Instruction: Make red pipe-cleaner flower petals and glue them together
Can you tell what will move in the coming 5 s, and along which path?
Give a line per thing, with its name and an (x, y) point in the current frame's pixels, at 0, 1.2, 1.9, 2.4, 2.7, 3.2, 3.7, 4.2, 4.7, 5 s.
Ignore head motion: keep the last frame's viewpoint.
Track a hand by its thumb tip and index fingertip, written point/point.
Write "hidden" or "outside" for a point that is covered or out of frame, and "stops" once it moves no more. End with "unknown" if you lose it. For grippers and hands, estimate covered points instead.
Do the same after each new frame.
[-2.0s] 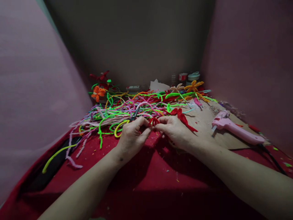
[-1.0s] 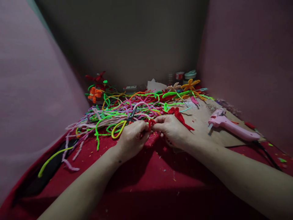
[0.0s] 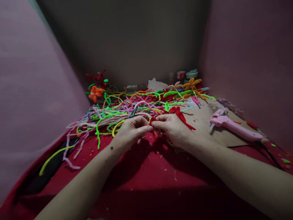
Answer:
red pipe-cleaner petal: (152, 122) (155, 122) (155, 118) (153, 116) (154, 117) (156, 119) (154, 127) (151, 123) (152, 117) (155, 113)
scissors with red and yellow handles: (129, 119) (129, 119) (129, 119) (129, 119) (129, 119) (129, 119) (129, 119) (129, 119) (128, 119) (123, 119)
left hand: (154, 128)/(149, 129) (156, 130)/(154, 131) (152, 126)/(153, 132) (151, 121)/(150, 126) (152, 122)/(151, 128) (154, 125)/(151, 130) (150, 130)/(145, 135) (136, 117)/(136, 124) (127, 129)/(127, 121) (118, 131)/(121, 121)
right hand: (152, 125)/(155, 129) (154, 116)/(157, 122) (152, 122)/(154, 121) (153, 124)/(151, 118) (153, 124)/(152, 118) (156, 125)/(152, 119) (151, 127)/(149, 126) (151, 127)/(153, 124) (153, 120)/(155, 117) (154, 118)/(157, 115)

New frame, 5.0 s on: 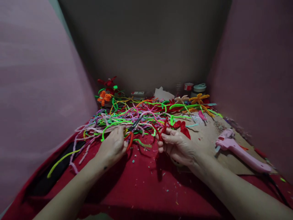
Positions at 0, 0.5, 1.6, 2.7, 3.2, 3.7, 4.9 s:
red pipe-cleaner petal: (163, 131) (162, 131) (163, 131) (160, 132) (159, 138) (161, 131) (160, 127)
scissors with red and yellow handles: (130, 131) (142, 144) (145, 150) (134, 136) (131, 139) (126, 145) (126, 145)
left hand: (124, 141)/(127, 130) (137, 149)/(143, 139) (141, 157)/(149, 146) (131, 138)/(132, 131) (158, 137)/(159, 139) (159, 132)/(156, 136) (156, 134)/(155, 135)
right hand: (161, 137)/(164, 133) (161, 136)/(163, 132) (159, 138)/(161, 134) (159, 138)/(162, 136) (156, 142)/(160, 144) (162, 132)/(162, 132) (164, 132)/(168, 130)

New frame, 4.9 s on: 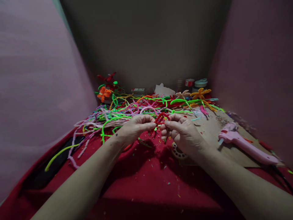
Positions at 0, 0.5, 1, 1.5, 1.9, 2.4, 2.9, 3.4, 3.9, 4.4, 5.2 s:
red pipe-cleaner petal: (161, 119) (163, 121) (164, 122) (165, 121) (163, 120) (164, 121) (167, 121) (167, 122) (164, 123) (166, 124) (164, 132)
left hand: (157, 126)/(156, 127) (159, 125)/(158, 126) (160, 127)/(161, 127) (161, 127)/(160, 128) (160, 125)/(158, 128) (162, 127)/(159, 131) (162, 128)/(161, 130) (164, 129)/(161, 134) (164, 127)/(158, 135) (165, 130)/(160, 136) (161, 137)/(165, 141)
right hand: (165, 123)/(169, 121) (163, 127)/(167, 128) (160, 129)/(164, 129) (162, 126)/(163, 127) (163, 123)/(163, 127) (162, 123)/(162, 124) (164, 124)/(163, 124) (164, 124)/(164, 125) (165, 119)/(165, 127) (168, 114)/(176, 128) (165, 120)/(171, 131)

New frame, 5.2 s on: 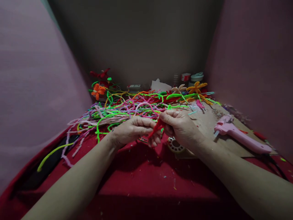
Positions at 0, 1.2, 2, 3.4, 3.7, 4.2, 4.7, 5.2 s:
red pipe-cleaner petal: (158, 126) (159, 116) (162, 116) (157, 123) (157, 124) (155, 125) (155, 119) (160, 116)
left hand: (155, 131)/(160, 135) (157, 123)/(154, 127) (160, 121)/(157, 129) (157, 123)/(157, 126) (155, 124)/(155, 128) (156, 122)/(155, 127) (144, 107)/(140, 114) (160, 125)/(158, 122)
right hand: (159, 113)/(166, 125) (157, 120)/(156, 122) (159, 114)/(159, 120) (152, 131)/(156, 135) (153, 131)/(153, 137) (153, 130)/(156, 136) (154, 126)/(158, 131) (157, 120)/(159, 122)

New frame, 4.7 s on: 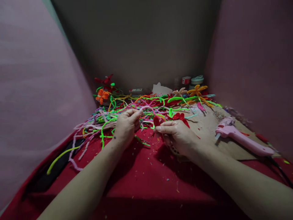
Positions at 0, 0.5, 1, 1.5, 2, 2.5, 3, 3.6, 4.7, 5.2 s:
red pipe-cleaner petal: (157, 122) (162, 119) (163, 124) (165, 119) (167, 117) (167, 119) (166, 118) (166, 120) (163, 123) (164, 122)
left hand: (146, 111)/(143, 118) (163, 128)/(160, 125) (158, 129)/(162, 125) (162, 128)/(162, 128) (161, 122)/(162, 124) (161, 128)/(160, 131) (163, 125)/(163, 131) (161, 127)/(158, 133) (163, 128)/(157, 137) (162, 127)/(162, 133)
right hand: (156, 129)/(161, 134) (159, 123)/(161, 125) (157, 128)/(161, 132) (160, 122)/(166, 128) (161, 119)/(167, 124) (161, 119)/(164, 125) (160, 120)/(160, 124) (163, 117)/(164, 124) (162, 118)/(158, 119) (161, 116)/(162, 124)

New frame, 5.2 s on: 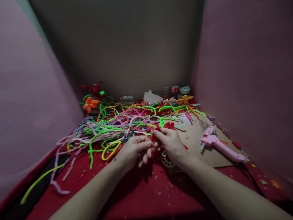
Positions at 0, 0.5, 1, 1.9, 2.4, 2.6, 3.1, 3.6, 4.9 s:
scissors with red and yellow handles: (123, 141) (123, 141) (123, 141) (125, 140) (123, 144) (121, 148) (132, 157) (134, 156) (135, 157)
left hand: (153, 142)/(153, 147) (151, 143)/(152, 146) (152, 140)/(153, 146) (125, 145)/(126, 146) (111, 153)/(112, 155) (113, 158)/(112, 160) (123, 168)/(124, 171) (126, 168)/(125, 171) (124, 169)/(126, 173)
right hand: (152, 131)/(153, 138) (151, 135)/(153, 139) (149, 136)/(151, 136) (150, 139)/(152, 136) stops

